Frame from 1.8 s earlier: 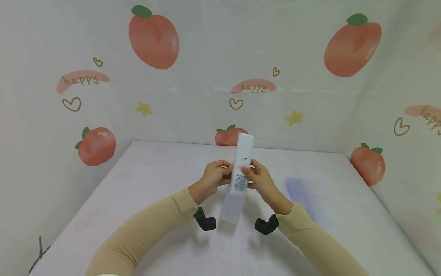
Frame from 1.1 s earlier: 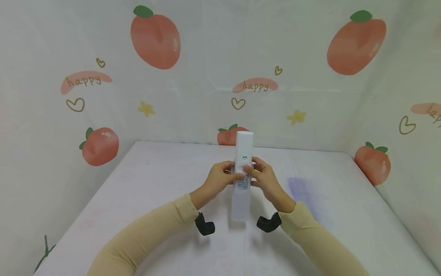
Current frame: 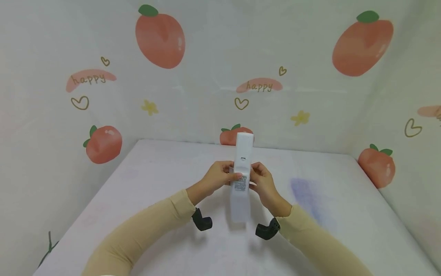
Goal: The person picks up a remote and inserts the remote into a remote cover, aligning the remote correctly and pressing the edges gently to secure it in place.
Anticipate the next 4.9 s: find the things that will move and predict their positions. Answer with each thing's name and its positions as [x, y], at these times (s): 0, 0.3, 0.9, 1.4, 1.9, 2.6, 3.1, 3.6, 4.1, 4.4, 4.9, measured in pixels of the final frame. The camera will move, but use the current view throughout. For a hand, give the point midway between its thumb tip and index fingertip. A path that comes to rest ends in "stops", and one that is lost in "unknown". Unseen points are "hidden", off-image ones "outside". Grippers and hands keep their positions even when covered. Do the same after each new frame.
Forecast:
white remote control: [243, 166] [244, 165] [248, 164] [246, 167] [250, 167] [242, 162] [244, 163] [243, 164] [245, 170] [252, 165] [251, 165]

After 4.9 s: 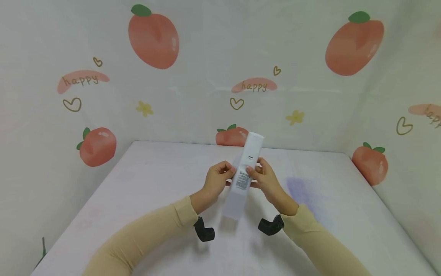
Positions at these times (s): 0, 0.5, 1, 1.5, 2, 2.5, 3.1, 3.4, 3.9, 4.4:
white remote control: [247, 165] [245, 170] [246, 171] [244, 170] [237, 161] [238, 168] [241, 167] [240, 163] [247, 163] [244, 164]
left hand: [234, 171] [234, 168] [235, 169] [241, 173] [235, 164] [236, 171] [239, 170] [238, 168] [235, 162] [233, 171]
right hand: [246, 165] [243, 171] [243, 172] [244, 169] [245, 172] [245, 173] [247, 164] [246, 156] [247, 160] [244, 160]

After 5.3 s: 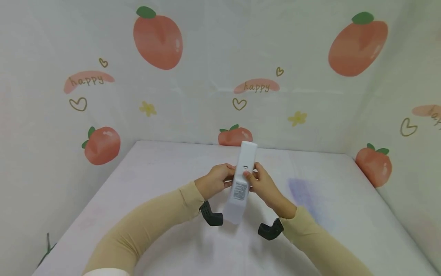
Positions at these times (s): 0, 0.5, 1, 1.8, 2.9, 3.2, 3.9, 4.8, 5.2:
white remote control: [244, 174] [247, 169] [244, 173] [234, 160] [240, 172] [238, 166] [241, 170] [247, 169] [247, 170]
translucent remote cover: [236, 202] [240, 198] [242, 202] [236, 188] [237, 201] [239, 194] [237, 194] stops
left hand: [235, 171] [237, 166] [243, 176] [233, 161] [238, 173] [237, 169] [239, 173] [235, 174] [236, 170]

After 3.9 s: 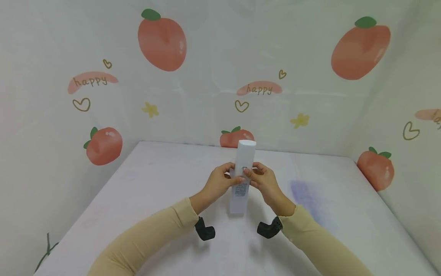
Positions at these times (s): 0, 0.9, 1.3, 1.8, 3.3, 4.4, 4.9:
left hand: [241, 175] [237, 176] [238, 172] [237, 166] [239, 166] [242, 173] [245, 163]
right hand: [243, 168] [248, 167] [247, 168] [246, 164] [247, 174] [250, 168] [254, 159]

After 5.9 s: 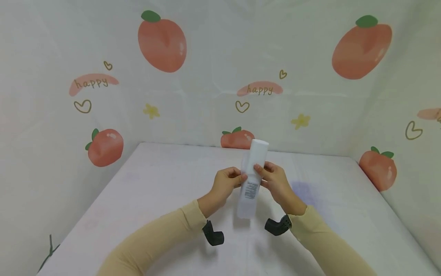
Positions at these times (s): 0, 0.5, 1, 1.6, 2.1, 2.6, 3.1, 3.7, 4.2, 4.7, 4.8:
white remote control: [255, 172] [253, 174] [251, 179] [253, 176] [251, 180] [241, 172] [243, 174] [244, 180] [240, 173] [241, 181] [241, 181]
translucent remote cover: [248, 198] [241, 200] [241, 205] [245, 203] [247, 206] [247, 197] [246, 201] [244, 207] [240, 200] [237, 207] [239, 207]
left hand: [245, 177] [240, 171] [242, 170] [244, 168] [249, 179] [241, 170] [243, 171] [243, 179] [239, 173] [239, 181] [239, 181]
right hand: [253, 165] [250, 168] [249, 173] [251, 168] [249, 172] [253, 169] [250, 173] [250, 169] [248, 166] [240, 172] [241, 171]

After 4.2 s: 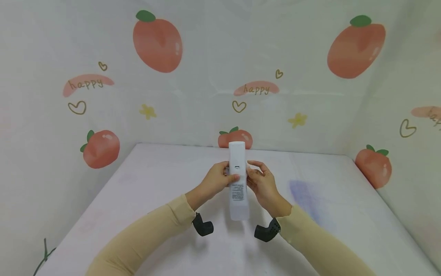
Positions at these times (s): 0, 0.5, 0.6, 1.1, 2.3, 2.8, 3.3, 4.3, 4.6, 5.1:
white remote control: [238, 173] [238, 180] [239, 180] [245, 178] [250, 186] [249, 188] [250, 185] [239, 178] [241, 180] [247, 184]
translucent remote cover: [238, 200] [235, 207] [237, 207] [239, 204] [243, 212] [244, 213] [243, 211] [240, 204] [241, 205] [243, 210]
left hand: [237, 173] [237, 181] [237, 180] [236, 183] [241, 177] [241, 181] [246, 179] [238, 171] [240, 173] [247, 178]
right hand: [245, 165] [238, 171] [239, 171] [245, 170] [249, 178] [248, 180] [249, 178] [246, 178] [248, 176] [253, 171]

